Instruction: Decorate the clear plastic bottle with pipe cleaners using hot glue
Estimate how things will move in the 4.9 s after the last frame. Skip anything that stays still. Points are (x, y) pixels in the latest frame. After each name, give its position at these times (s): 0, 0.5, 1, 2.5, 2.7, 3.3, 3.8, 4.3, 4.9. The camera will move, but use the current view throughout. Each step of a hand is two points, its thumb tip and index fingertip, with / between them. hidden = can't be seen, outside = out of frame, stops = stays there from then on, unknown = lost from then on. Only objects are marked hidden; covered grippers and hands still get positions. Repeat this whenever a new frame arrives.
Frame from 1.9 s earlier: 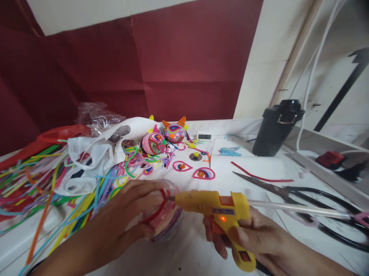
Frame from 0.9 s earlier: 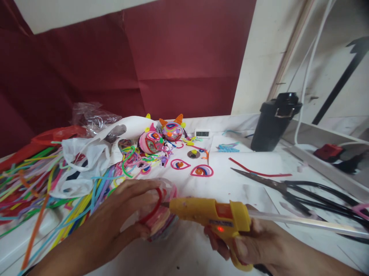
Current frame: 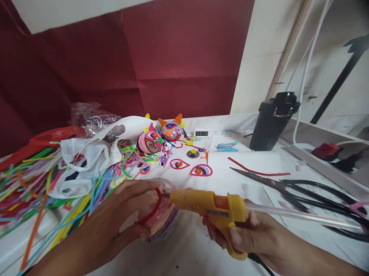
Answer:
yellow hot glue gun: (218, 211) (218, 217) (220, 224) hidden (219, 221) (220, 213) (221, 210) (226, 207) (223, 230)
round clear plastic bottle wrapped in pipe cleaners: (159, 210) (157, 210) (158, 210) (158, 210) (158, 210) (160, 211) (161, 210) (165, 214) (167, 217)
left hand: (144, 220)/(157, 198) (145, 221)/(158, 198) (146, 222)/(159, 198) (147, 223)/(161, 201) (145, 225)/(162, 202) (146, 222)/(164, 206) (147, 219)/(165, 206) (158, 226)/(173, 228) (161, 232)/(182, 230)
right hand: (230, 236)/(208, 231) (231, 248)/(211, 243) (227, 258)/(209, 246) unknown

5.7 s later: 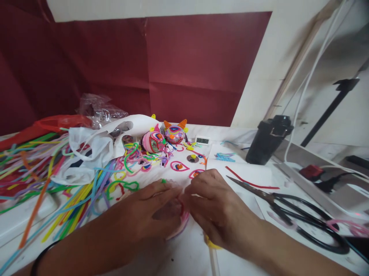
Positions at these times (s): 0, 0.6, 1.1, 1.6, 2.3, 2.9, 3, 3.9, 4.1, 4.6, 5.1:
left hand: (164, 222)/(185, 223) (161, 223)/(181, 205) (167, 234)/(175, 197) (164, 233)/(176, 195) (163, 232)/(175, 192) (164, 233)/(176, 192) (165, 233)/(177, 192) (165, 238)/(175, 192) stops
right hand: (189, 203)/(189, 216) (188, 205)/(199, 219) (184, 209)/(199, 218) (184, 210)/(199, 215) (185, 205)/(196, 215) (189, 204)/(202, 213) (189, 204)/(200, 212) stops

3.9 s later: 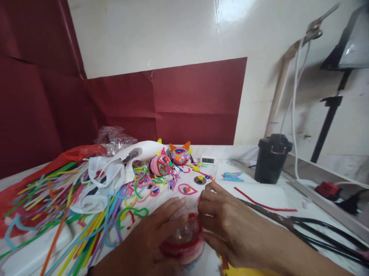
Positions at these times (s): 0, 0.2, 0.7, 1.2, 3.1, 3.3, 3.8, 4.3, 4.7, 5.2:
right hand: (200, 232)/(211, 238) (200, 231)/(213, 239) (200, 232)/(213, 238) (201, 234)/(212, 238) (202, 232)/(213, 236) (201, 232)/(213, 237) (207, 235)/(214, 239) (210, 233)/(212, 239) (213, 231)/(210, 235) (208, 230)/(214, 237)

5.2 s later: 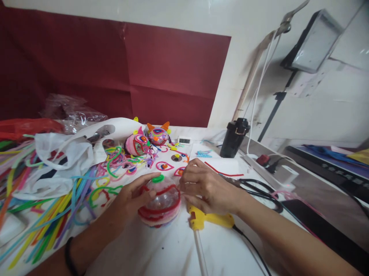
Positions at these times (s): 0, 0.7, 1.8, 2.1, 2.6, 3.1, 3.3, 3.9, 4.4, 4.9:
left hand: (158, 188)/(159, 175) (161, 189)/(161, 174) (162, 192)/(167, 175) (159, 190)/(164, 174) (154, 195)/(164, 177) (152, 195)/(164, 177) (152, 196)/(164, 177) (151, 191)/(166, 186) (149, 193)/(165, 188) (150, 194)/(164, 189)
right hand: (182, 195)/(186, 200) (180, 207)/(185, 199) (173, 206)/(181, 202) (174, 207)/(183, 203) (176, 207)/(181, 204) (176, 207)/(180, 202) (175, 208)/(179, 201) (173, 209)/(180, 200) (177, 208)/(176, 191) (177, 208)/(175, 188)

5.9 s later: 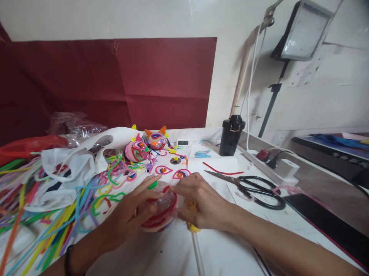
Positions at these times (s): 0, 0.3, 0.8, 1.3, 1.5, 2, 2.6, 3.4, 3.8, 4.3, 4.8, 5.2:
yellow hot glue gun: (193, 216) (193, 216) (193, 216) (193, 216) (193, 216) (193, 216) (199, 214) (210, 187) (200, 190) (197, 192) (198, 190) (199, 187)
left hand: (156, 206)/(165, 197) (156, 211)/(165, 195) (164, 217)/(171, 192) (158, 216)/(166, 193) (158, 215)/(164, 194) (155, 218)/(158, 199) (151, 216)/(156, 197) stops
right hand: (172, 214)/(176, 204) (177, 211)/(175, 203) (178, 213)/(172, 205) (178, 214)/(177, 211) (176, 217)/(174, 213) (184, 203)/(178, 195) (209, 225)/(204, 213) (216, 196)/(207, 202) (208, 194)/(193, 205) (207, 195)/(191, 206) (207, 194)/(196, 209) (208, 189)/(196, 206)

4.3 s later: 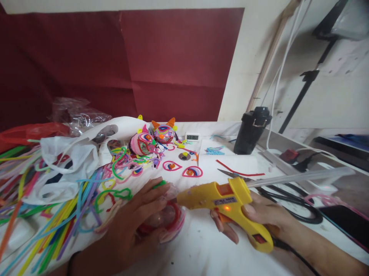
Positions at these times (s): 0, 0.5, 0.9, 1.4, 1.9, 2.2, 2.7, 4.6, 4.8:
yellow hot glue gun: (225, 201) (225, 198) (227, 194) (230, 194) (232, 199) (229, 195) (226, 192) (247, 215) (242, 222)
right hand: (242, 208)/(214, 217) (241, 207)/(219, 220) (241, 199)/(218, 216) (244, 201)/(222, 217) (247, 204)/(224, 217) (244, 201)/(222, 215) (243, 199)/(220, 214) (269, 229)/(234, 226) unknown

